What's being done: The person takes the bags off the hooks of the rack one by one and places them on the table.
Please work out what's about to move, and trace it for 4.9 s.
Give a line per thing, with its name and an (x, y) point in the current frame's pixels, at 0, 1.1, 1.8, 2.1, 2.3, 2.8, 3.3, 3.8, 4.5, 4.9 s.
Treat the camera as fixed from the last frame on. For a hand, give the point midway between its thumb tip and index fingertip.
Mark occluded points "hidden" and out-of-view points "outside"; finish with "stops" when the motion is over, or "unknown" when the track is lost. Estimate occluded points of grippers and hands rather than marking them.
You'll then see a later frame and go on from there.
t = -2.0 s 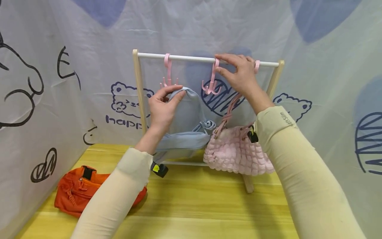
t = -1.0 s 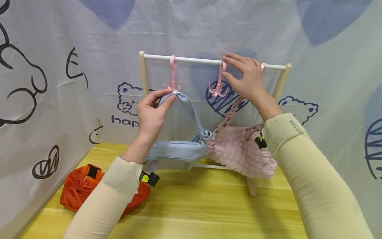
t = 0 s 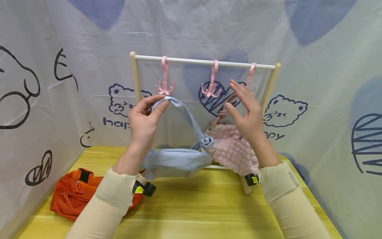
light blue handbag: (175, 162) (184, 165) (191, 167) (189, 167) (189, 169) (188, 173) (192, 176) (195, 179) (199, 175) (200, 174)
left hand: (166, 100) (177, 105) (183, 106) (181, 106) (178, 106) (172, 108) (169, 110) (169, 117) (167, 125) (170, 136)
right hand: (226, 95) (218, 144) (216, 157) (216, 157) (214, 158) (211, 161) (214, 159) (219, 158) (225, 154) (226, 154)

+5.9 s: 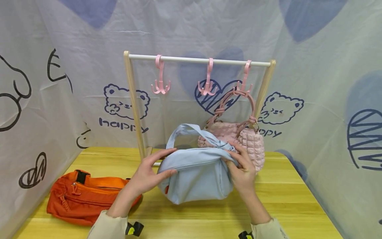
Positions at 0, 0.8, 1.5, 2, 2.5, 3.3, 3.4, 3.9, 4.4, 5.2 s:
light blue handbag: (196, 175) (194, 180) (189, 186) (185, 191) (183, 189) (183, 187) (183, 187) (183, 188) (183, 190) (183, 191)
left hand: (175, 158) (175, 163) (171, 163) (168, 166) (168, 164) (169, 160) (169, 160) (169, 160) (168, 163) (168, 164)
right hand: (221, 153) (220, 155) (217, 161) (213, 167) (211, 167) (208, 164) (207, 164) (206, 165) stops

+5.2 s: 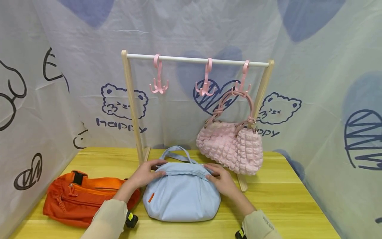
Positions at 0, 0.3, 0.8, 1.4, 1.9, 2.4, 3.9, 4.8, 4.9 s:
left hand: (166, 164) (165, 165) (163, 164) (166, 157) (175, 148) (184, 140) (213, 113) (220, 102) (221, 100)
right hand: (203, 167) (205, 167) (208, 167) (212, 163) (218, 153) (227, 136) (243, 75) (240, 69) (241, 69)

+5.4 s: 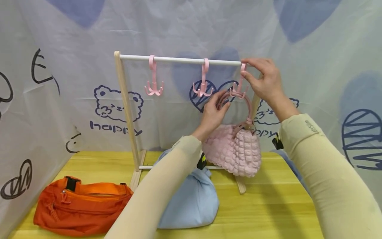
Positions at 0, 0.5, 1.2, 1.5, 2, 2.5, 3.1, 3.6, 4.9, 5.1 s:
pink quilted handbag: (231, 149) (232, 150) (233, 151) (233, 150) (234, 149) (233, 148) (233, 146) (233, 149) (229, 153) (227, 156)
left hand: (225, 97) (224, 99) (224, 98) (224, 96) (225, 92) (226, 87) (229, 85) (233, 87) (227, 83) (225, 84)

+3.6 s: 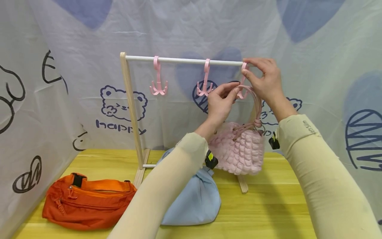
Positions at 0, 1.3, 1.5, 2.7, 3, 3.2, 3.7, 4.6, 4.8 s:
pink quilted handbag: (235, 148) (231, 152) (228, 154) (219, 158) (218, 158) (218, 157) (216, 157) (215, 160) (214, 162)
left hand: (235, 87) (230, 83) (228, 85) (215, 90) (212, 89) (212, 89) (209, 89) (203, 92) (200, 94)
right hand: (240, 68) (239, 69) (240, 68) (244, 89) (245, 99) (244, 107) (236, 129) (237, 136) (238, 135)

